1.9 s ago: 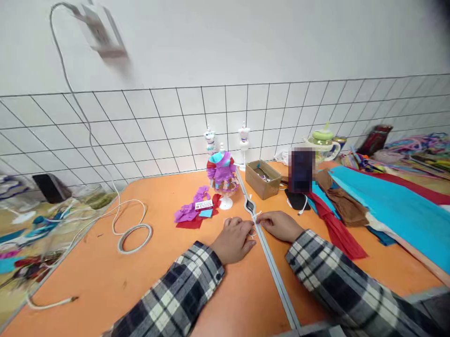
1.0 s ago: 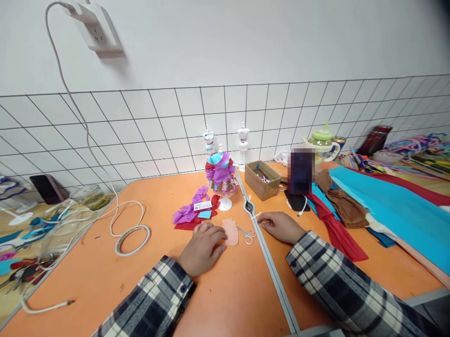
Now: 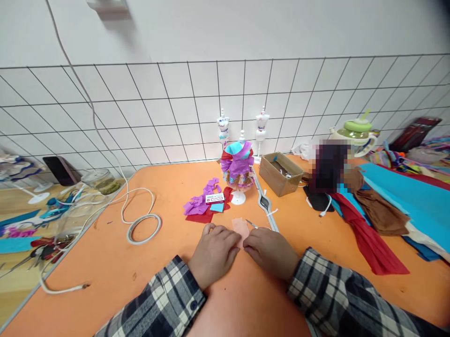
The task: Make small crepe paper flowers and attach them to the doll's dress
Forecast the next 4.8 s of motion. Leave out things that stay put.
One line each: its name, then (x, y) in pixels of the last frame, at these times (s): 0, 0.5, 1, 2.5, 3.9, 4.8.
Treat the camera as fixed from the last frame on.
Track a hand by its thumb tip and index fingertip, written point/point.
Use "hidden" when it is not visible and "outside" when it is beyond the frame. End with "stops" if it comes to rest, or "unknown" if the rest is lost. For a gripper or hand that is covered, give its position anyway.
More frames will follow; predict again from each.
left hand: (237, 246)/(240, 243) (237, 240)/(240, 234) (248, 254)/(248, 257) (245, 250)/(246, 253) (245, 250)/(245, 254) (246, 251)/(248, 251)

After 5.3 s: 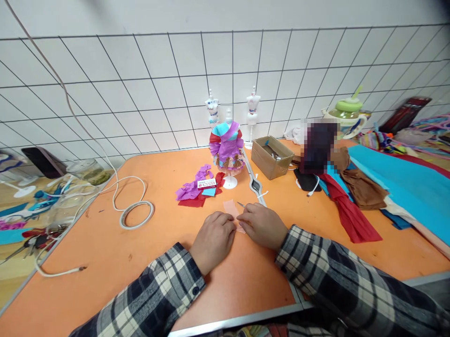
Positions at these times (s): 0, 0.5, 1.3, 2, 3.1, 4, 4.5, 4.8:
pale pink crepe paper piece: (233, 213) (232, 216) (234, 217) (238, 218) (235, 224) stops

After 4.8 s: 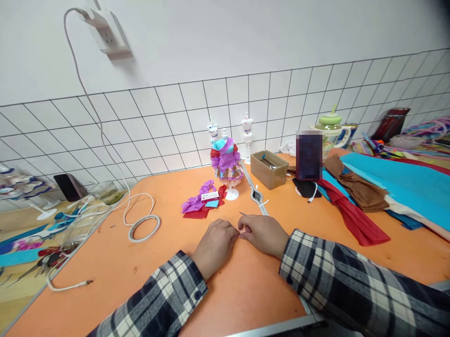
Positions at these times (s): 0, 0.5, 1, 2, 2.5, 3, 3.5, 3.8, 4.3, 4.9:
pale pink crepe paper piece: (240, 232) (239, 234) (239, 234) (237, 237) (238, 235) (235, 225) (235, 224) (236, 224) (234, 218) (239, 224)
left hand: (237, 235)/(239, 240) (237, 235)/(239, 239) (237, 235)/(238, 240) (243, 243)/(242, 233) (237, 235)/(238, 239) (230, 226)/(232, 229) (231, 226)/(232, 229) (231, 225)/(232, 229) (231, 219)/(232, 222) (236, 224)/(236, 228)
right hand: (243, 235)/(242, 232) (243, 234)/(243, 235) (243, 235)/(244, 236) (244, 231)/(245, 236) (242, 234)/(242, 236) (274, 195)/(271, 195) (263, 211)/(261, 211) (261, 209)/(262, 214) (242, 217)/(236, 226) (238, 229)/(246, 218)

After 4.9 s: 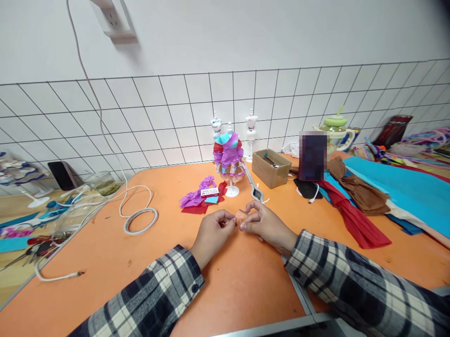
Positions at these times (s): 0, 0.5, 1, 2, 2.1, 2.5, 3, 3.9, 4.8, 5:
pale pink crepe paper piece: (239, 220) (243, 223) (242, 224) (247, 238) (249, 240) (248, 235) (248, 237) (231, 216) (240, 224) (242, 225)
left hand: (236, 221)/(236, 224) (239, 225)/(241, 229) (239, 226)/(243, 230) (236, 232)/(247, 237) (237, 235)/(248, 239) (235, 232)/(245, 235) (242, 235)/(244, 238) (231, 215)/(233, 215) (239, 220)/(241, 230) (240, 223)/(241, 230)
right hand: (239, 225)/(246, 215) (237, 228)/(243, 220) (238, 227)/(243, 222) (248, 233)/(243, 236) (247, 240)/(245, 245) (244, 235)/(247, 235) (246, 230)/(248, 237) (247, 222)/(239, 220) (242, 224)/(246, 222) (244, 223)/(247, 221)

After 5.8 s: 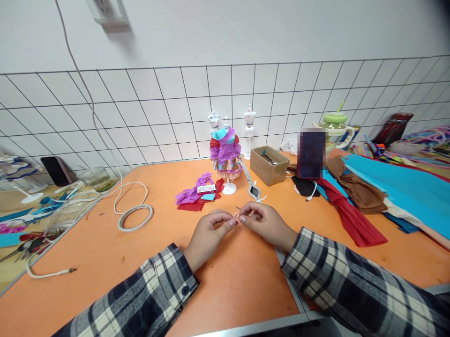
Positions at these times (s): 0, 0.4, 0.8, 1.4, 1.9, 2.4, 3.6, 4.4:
pale pink crepe paper piece: (237, 219) (238, 221) (237, 219) (234, 226) (237, 225) (236, 218) (236, 222) (234, 247)
left hand: (237, 221)/(237, 224) (241, 226)/(240, 231) (237, 222)/(238, 224) (236, 227)/(236, 217) (237, 226)/(236, 229) (233, 221)/(232, 222) (238, 224)/(236, 224) (244, 243)/(242, 246)
right hand: (239, 219)/(240, 220) (240, 217)/(238, 216) (241, 216)/(240, 215) (240, 224)/(241, 225) (241, 225)/(241, 226) (240, 219)/(243, 222) (238, 224)/(240, 226) (241, 242)/(238, 238)

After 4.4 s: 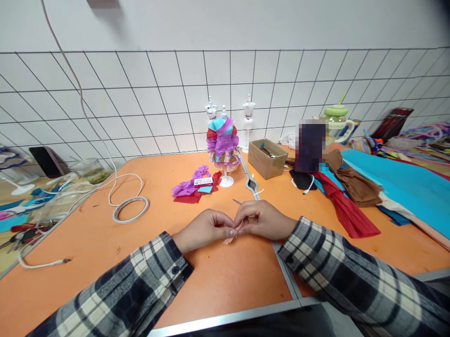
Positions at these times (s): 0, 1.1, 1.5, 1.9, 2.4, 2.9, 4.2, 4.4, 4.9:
pale pink crepe paper piece: (229, 238) (224, 218) (213, 203) (213, 206) (220, 209) (223, 211) (224, 214) (224, 214) (225, 217)
small silver scissors: (238, 202) (242, 204) (234, 202) (233, 200) (231, 218) (234, 219) (235, 220) stops
left hand: (240, 234)/(238, 237) (229, 216)/(226, 217) (217, 205)/(211, 208) (217, 207)/(212, 209) (224, 211)/(216, 213) (228, 215)/(219, 216) (225, 220)/(220, 220) (225, 219)/(218, 220) (228, 224)/(221, 223)
right hand: (237, 233)/(233, 229) (248, 210)/(245, 209) (247, 203)/(241, 205) (240, 208)/(235, 205) (231, 240)/(233, 227) (232, 240)/(234, 228) (233, 240)/(236, 230) (234, 238)/(237, 230) (236, 243)/(237, 232)

